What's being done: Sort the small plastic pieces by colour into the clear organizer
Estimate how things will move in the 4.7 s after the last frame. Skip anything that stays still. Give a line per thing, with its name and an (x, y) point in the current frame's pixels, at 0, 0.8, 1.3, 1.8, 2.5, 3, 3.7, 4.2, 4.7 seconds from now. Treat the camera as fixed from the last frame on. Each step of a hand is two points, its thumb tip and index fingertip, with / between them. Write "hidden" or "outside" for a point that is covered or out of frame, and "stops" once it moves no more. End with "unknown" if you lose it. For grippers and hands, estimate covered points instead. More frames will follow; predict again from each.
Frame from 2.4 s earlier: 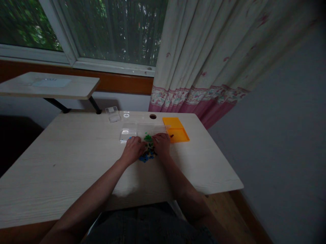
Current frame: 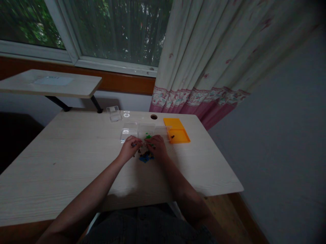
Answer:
small green plastic piece: hidden (143, 142) (143, 141) (148, 140) (149, 137) (152, 137) hidden hidden hidden
right hand: (147, 144)/(145, 140) (145, 144)/(143, 143) (146, 143)/(143, 142) (149, 140)/(147, 139) (151, 139)/(148, 138) (152, 138)/(151, 136) unknown

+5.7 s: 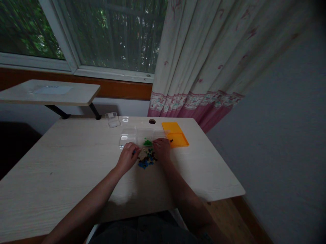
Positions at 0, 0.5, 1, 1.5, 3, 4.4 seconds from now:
right hand: (154, 142)/(153, 142) (154, 142)/(153, 142) (154, 142)/(153, 142) (148, 146)/(147, 145) (141, 152)/(139, 150) (147, 146)/(145, 146)

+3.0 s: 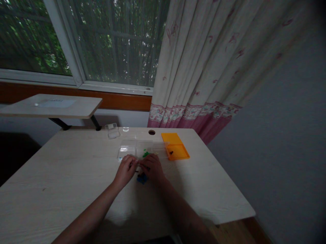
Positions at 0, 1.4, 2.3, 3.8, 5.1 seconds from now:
left hand: (137, 160)/(136, 165) (138, 161)/(139, 164) (140, 167)/(144, 162) (141, 165)/(142, 167) (139, 161)/(140, 163)
right hand: (139, 165)/(138, 163) (146, 159)/(144, 158) (152, 154)/(150, 154) (152, 154)/(151, 155) (144, 160)/(143, 158)

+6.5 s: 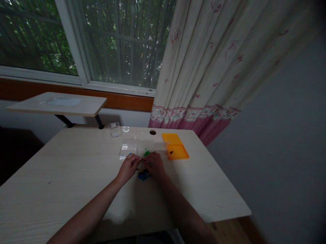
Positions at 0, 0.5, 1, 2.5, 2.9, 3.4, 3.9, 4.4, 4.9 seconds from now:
small green plastic piece: (141, 159) (142, 159) (148, 156) hidden hidden hidden hidden hidden hidden
left hand: (140, 159)/(140, 163) (140, 159)/(140, 163) (139, 158)/(140, 161) (145, 168)/(148, 168) (146, 170)/(146, 169) (144, 169)/(144, 169) (144, 164)/(143, 165) (142, 160)/(141, 163) (141, 159)/(140, 162)
right hand: (142, 161)/(142, 160) (142, 161)/(142, 160) (148, 156)/(147, 155) (152, 154)/(151, 154) (152, 154)/(151, 154) (153, 154)/(151, 154) (152, 154)/(151, 153) (146, 159)/(144, 156) (144, 160)/(142, 159)

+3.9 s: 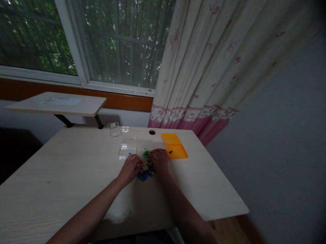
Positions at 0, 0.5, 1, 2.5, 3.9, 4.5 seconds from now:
left hand: (143, 164)/(142, 165) (141, 160)/(140, 163) stops
right hand: (151, 153)/(150, 153) (145, 158)/(143, 156) (144, 160)/(141, 158) (142, 161)/(141, 160) (152, 152)/(151, 151) (153, 152)/(152, 151)

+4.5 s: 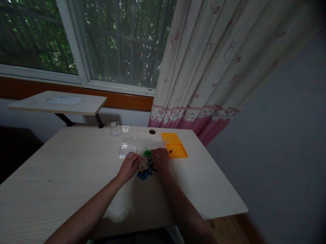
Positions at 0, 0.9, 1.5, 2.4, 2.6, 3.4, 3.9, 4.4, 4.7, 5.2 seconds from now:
small green plastic piece: hidden hidden hidden (148, 158) (147, 157) (143, 159) (142, 159) (150, 152) (152, 151) hidden
left hand: (140, 158)/(142, 160) (140, 160)/(143, 159) (139, 161)/(143, 159) (141, 160)/(142, 159) (141, 159)/(143, 158) (140, 160)/(141, 160) (141, 160)/(141, 162) (138, 155)/(138, 156) stops
right hand: (153, 151)/(152, 151) (154, 151)/(153, 151) (154, 159)/(151, 159) (150, 158)/(150, 158) (148, 159)/(147, 159) (145, 161)/(144, 161) (145, 161)/(144, 161) (151, 152)/(149, 153) (152, 152)/(150, 152) (150, 164)/(149, 163)

